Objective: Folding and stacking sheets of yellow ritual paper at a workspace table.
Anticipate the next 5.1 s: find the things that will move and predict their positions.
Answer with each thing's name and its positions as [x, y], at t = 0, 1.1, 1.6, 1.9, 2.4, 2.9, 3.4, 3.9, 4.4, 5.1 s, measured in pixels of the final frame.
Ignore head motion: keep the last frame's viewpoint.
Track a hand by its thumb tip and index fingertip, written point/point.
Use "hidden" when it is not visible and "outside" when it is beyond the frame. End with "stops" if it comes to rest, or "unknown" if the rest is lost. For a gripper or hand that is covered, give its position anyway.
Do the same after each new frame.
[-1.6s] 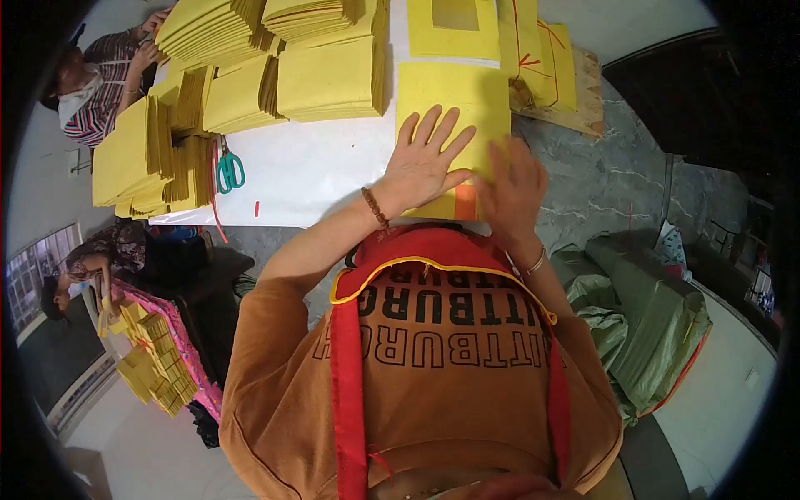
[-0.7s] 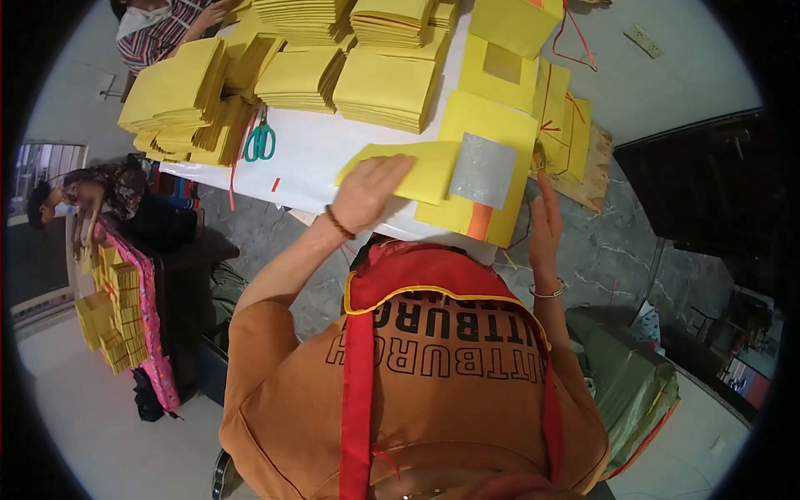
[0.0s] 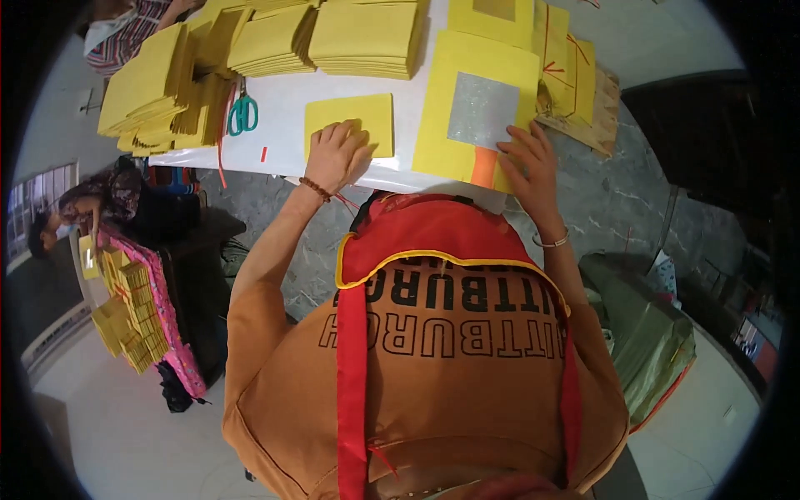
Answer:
yellow ritual paper bunch with silver foil: [480, 111] [482, 110] [482, 109] [480, 130] [481, 114] [479, 112] [477, 115] [479, 115] [424, 116] [353, 127]
left hand: [363, 151]/[363, 132] [448, 155]/[449, 155] [430, 151]/[454, 127] [415, 139]/[450, 137] [439, 107]/[425, 114] [440, 102]/[424, 105] [473, 176]/[491, 132] [475, 158]/[488, 124] [410, 135]/[432, 99] [358, 157]/[363, 124]
right hand: [506, 158]/[504, 144] [526, 145]/[506, 148] [505, 160]/[504, 145] [510, 162]/[508, 148] [512, 143]/[526, 118] [510, 136]/[516, 118] [508, 135]/[515, 117] [476, 183]/[496, 147] [569, 143]/[561, 119] [529, 148]/[527, 136]

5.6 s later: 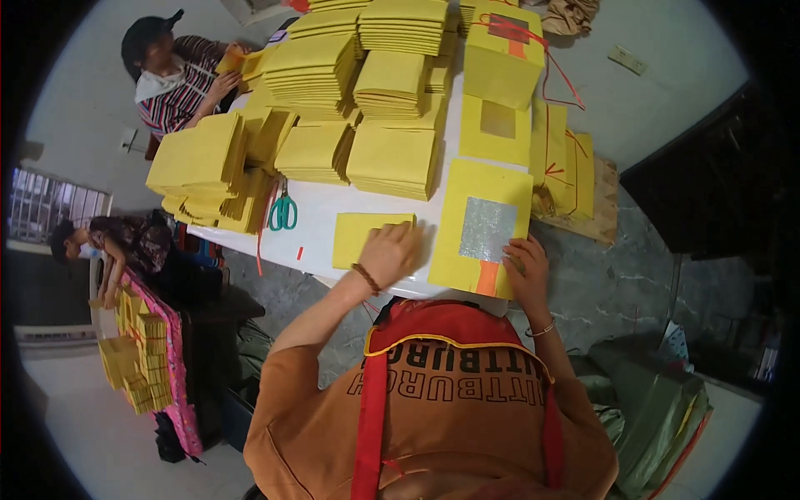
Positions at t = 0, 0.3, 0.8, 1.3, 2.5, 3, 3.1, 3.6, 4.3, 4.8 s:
yellow ritual paper bunch with silver foil: [485, 229] [485, 229] [488, 229] [486, 227] [481, 244] [483, 228] [484, 229] [483, 228] [480, 230] [417, 238]
left hand: [411, 255]/[420, 227] [474, 293]/[486, 258] [474, 279]/[477, 267] [472, 259]/[471, 258] [434, 261]/[457, 248] [450, 230]/[448, 231] [450, 227]/[445, 229] [469, 235]/[468, 202] [479, 275]/[493, 242] [417, 259]/[428, 231]
right hand: [507, 260]/[510, 251] [507, 254]/[507, 248] [515, 248]/[506, 246] [520, 243]/[506, 245] [508, 277]/[505, 266] [508, 251]/[522, 225] [508, 250]/[524, 222] [507, 245]/[520, 224] [490, 282]/[501, 253] [546, 257]/[548, 236]

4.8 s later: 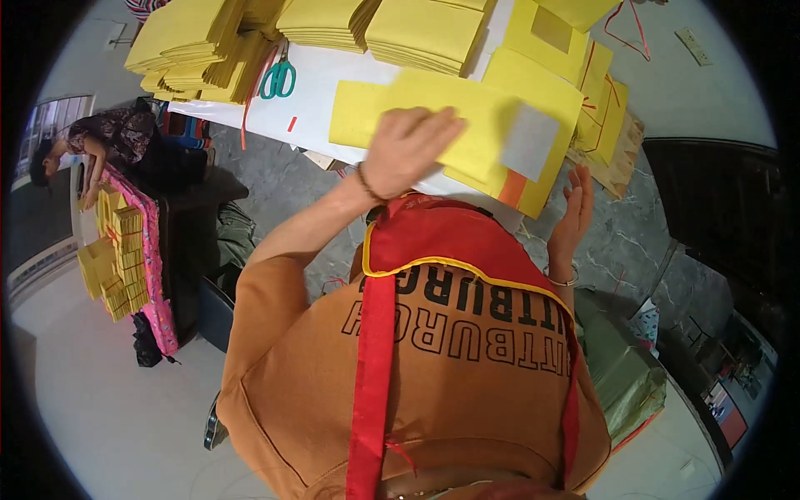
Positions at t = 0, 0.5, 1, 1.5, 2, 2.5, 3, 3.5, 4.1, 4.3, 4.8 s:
yellow ritual paper bunch with silver foil: [448, 122] [386, 118] stops
yellow ritual paper bunch with silver foil: [526, 141] [526, 141] [526, 141] [522, 138] [523, 136] [523, 136] [517, 142] [514, 131] stops
left hand: [437, 148]/[460, 118] [382, 148]/[400, 120] [396, 147]/[402, 122] [473, 186]/[485, 172] [481, 162]/[479, 159] [447, 132]/[487, 129] [468, 134]/[447, 139] [470, 120]/[451, 129] [503, 191]/[527, 150] [501, 194]/[523, 152] [508, 164]/[533, 142]
right hand: [578, 189]/[584, 167] [556, 184]/[557, 169] [533, 186]/[538, 175] [533, 183]/[535, 171] [542, 186]/[539, 173] [534, 186]/[540, 173] [529, 181]/[533, 168] [535, 164]/[546, 145] [544, 158]/[557, 139] [535, 173]/[557, 152] [512, 190]/[533, 159]

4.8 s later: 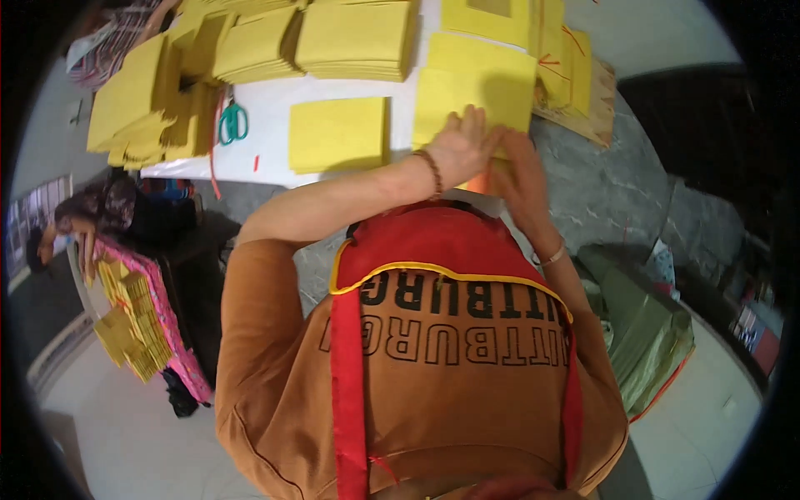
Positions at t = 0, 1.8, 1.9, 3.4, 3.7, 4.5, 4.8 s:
yellow ritual paper bunch with silver foil: [471, 115] [342, 130] stops
yellow ritual paper bunch with silver foil: hidden [482, 117] [482, 117] [476, 141] [476, 123] stops
left hand: [477, 149]/[497, 121] [462, 179]/[461, 167] [462, 176]/[459, 166] [417, 162]/[430, 154] [431, 118]/[418, 128] [431, 106]/[418, 102] [480, 168]/[490, 125]
right hand: [487, 175]/[502, 137] [511, 156]/[500, 154] [513, 155]/[500, 154] [501, 189]/[498, 174] [506, 146]/[508, 130] [508, 134]/[519, 114] [508, 134]/[520, 114]

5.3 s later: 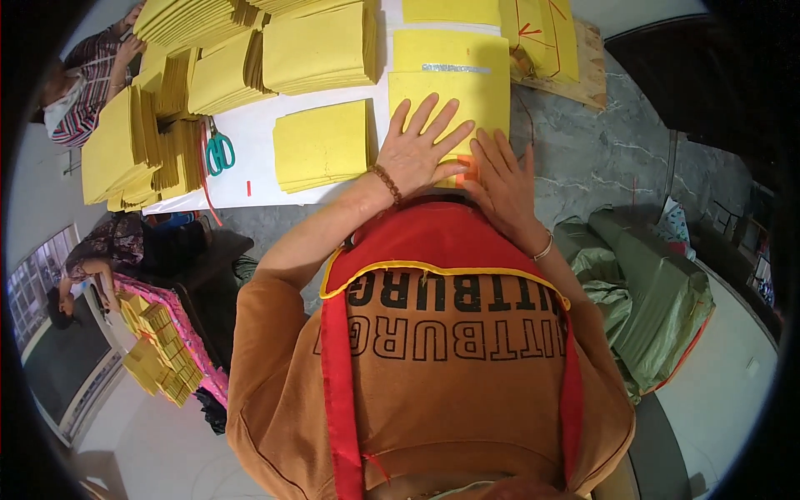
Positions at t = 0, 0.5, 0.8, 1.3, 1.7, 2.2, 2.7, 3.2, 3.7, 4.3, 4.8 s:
yellow ritual paper bunch with silver foil: [448, 115] [451, 110] [345, 132] [324, 142] [313, 145] stops
yellow ritual paper bunch with silver foil and black marking: hidden hidden [452, 104] [452, 104] [452, 104] [452, 102] [453, 100] [453, 101] [455, 98] [452, 127] [452, 110]
left hand: [461, 167]/[471, 124] [456, 139]/[471, 106] [334, 151]/[348, 117] [331, 174]/[334, 140] [358, 179]/[374, 138] [434, 169]/[431, 159] [425, 154]/[423, 152] [426, 151]/[427, 153] [413, 164]/[424, 139] [412, 168]/[419, 151] [410, 116]/[407, 117]
right hand: [471, 172]/[478, 140] [536, 128]/[520, 110] [539, 121]/[521, 104] [497, 139]/[495, 125] [480, 146]/[482, 134] [506, 136]/[488, 136] [510, 132]/[487, 134] [504, 147]/[491, 133] [491, 148]/[493, 142] [500, 174]/[497, 157] [496, 129]/[501, 105]

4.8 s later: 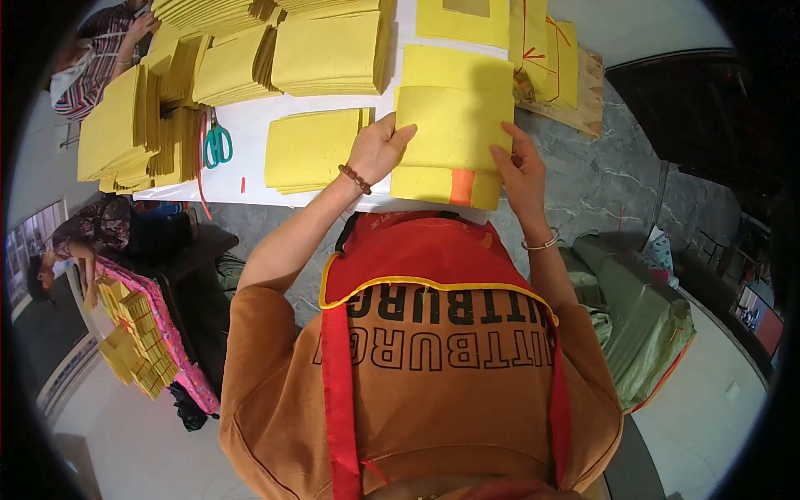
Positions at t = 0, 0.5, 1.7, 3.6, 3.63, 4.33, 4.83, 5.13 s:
yellow ritual paper bunch with silver foil and black marking: [454, 127] [450, 126] [451, 128] [310, 145] stops
left hand: [412, 129]/[407, 130] [411, 123]/[405, 129] [463, 177]/[468, 133] [398, 196]/[418, 166] [417, 202]/[436, 174] [432, 174]/[430, 172] [429, 168]/[428, 169] [429, 167]/[428, 167]
right hand: [494, 149]/[501, 126] [493, 143]/[498, 129] [458, 191]/[473, 150] [483, 164]/[482, 152] [482, 164]/[482, 153] [498, 151]/[483, 153] [515, 150]/[486, 151] [498, 164]/[486, 157]

